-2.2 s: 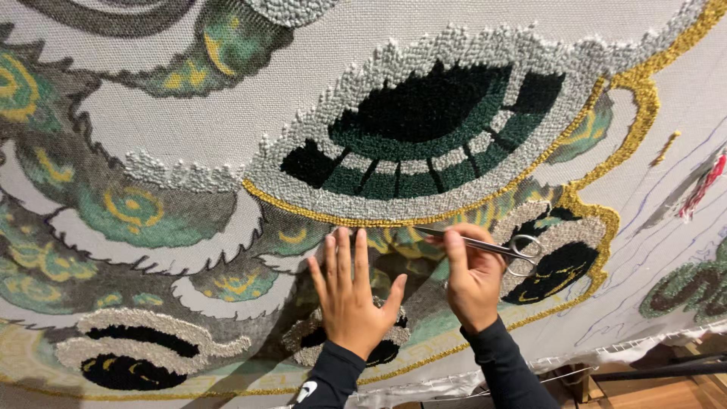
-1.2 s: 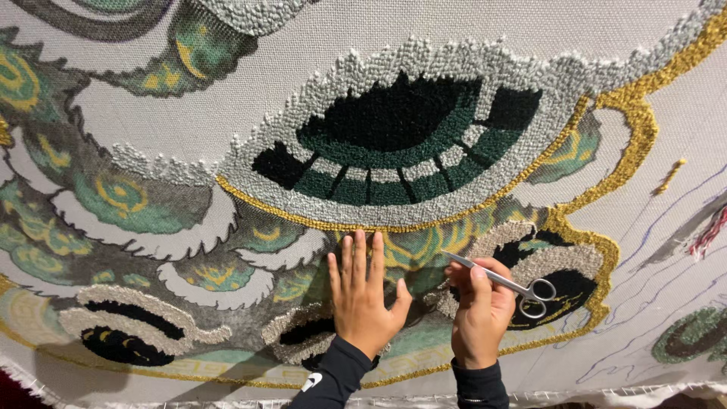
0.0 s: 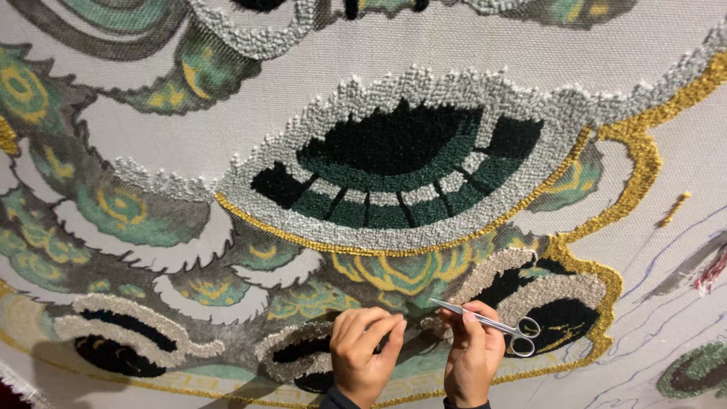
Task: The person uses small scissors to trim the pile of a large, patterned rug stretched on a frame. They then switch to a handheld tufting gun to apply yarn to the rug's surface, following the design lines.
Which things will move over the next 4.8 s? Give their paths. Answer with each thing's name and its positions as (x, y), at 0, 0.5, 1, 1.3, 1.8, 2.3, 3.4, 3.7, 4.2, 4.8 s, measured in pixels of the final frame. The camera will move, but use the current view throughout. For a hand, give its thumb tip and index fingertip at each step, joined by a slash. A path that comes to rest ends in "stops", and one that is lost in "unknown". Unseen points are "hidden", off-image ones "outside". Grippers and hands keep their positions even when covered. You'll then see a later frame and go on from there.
small silver scissors: (493, 324) (535, 322) (657, 303) outside outside outside stops
left hand: (400, 324)/(395, 318) (443, 320)/(435, 324) (637, 351)/(630, 348) outside outside outside outside outside outside outside
right hand: (470, 314)/(468, 305) (528, 318)/(517, 315) (709, 345)/(691, 333) outside outside outside outside outside outside outside

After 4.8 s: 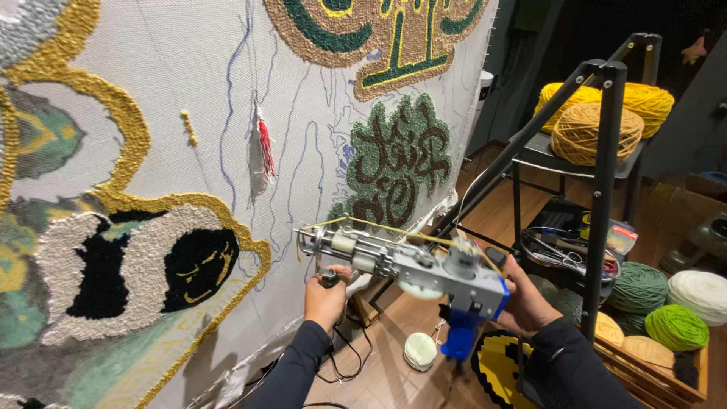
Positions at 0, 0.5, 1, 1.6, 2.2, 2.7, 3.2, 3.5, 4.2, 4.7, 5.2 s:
tufting gun with blue handle: (423, 270) (412, 251) (417, 253) (410, 251) (369, 247) (348, 265) (325, 338) (314, 361) (295, 365) (267, 378) (246, 379)
strand of yellow yarn: (415, 234) (495, 217) (430, 279) (404, 307) (377, 331) hidden hidden hidden hidden hidden hidden
left hand: (343, 276)/(348, 271) (339, 283)/(345, 273) (350, 290)/(353, 277) (339, 283)/(338, 276) (296, 309)/(306, 306) (250, 345)/(266, 353) outside outside outside outside outside
right hand: (514, 259)/(474, 276) (556, 226)/(546, 234) (492, 234)/(480, 230) (505, 282)/(462, 248) (455, 274)/(420, 259) (432, 274)/(403, 291) (433, 392)/(387, 399) outside outside outside outside

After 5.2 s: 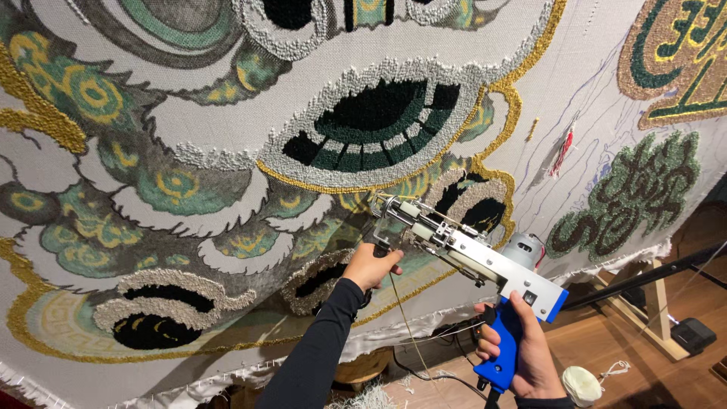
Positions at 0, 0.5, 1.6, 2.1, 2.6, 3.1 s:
tufting gun with blue handle: (475, 253) (467, 246) (431, 240) stops
left hand: (401, 252)/(397, 258) (392, 245)/(387, 251) (367, 223)/(353, 225) (365, 220)/(357, 229) stops
right hand: (516, 295)/(476, 310) (501, 286)/(462, 301) (412, 283)/(405, 280) (414, 282)/(411, 285) (415, 281)/(411, 285) (420, 283)/(416, 287)

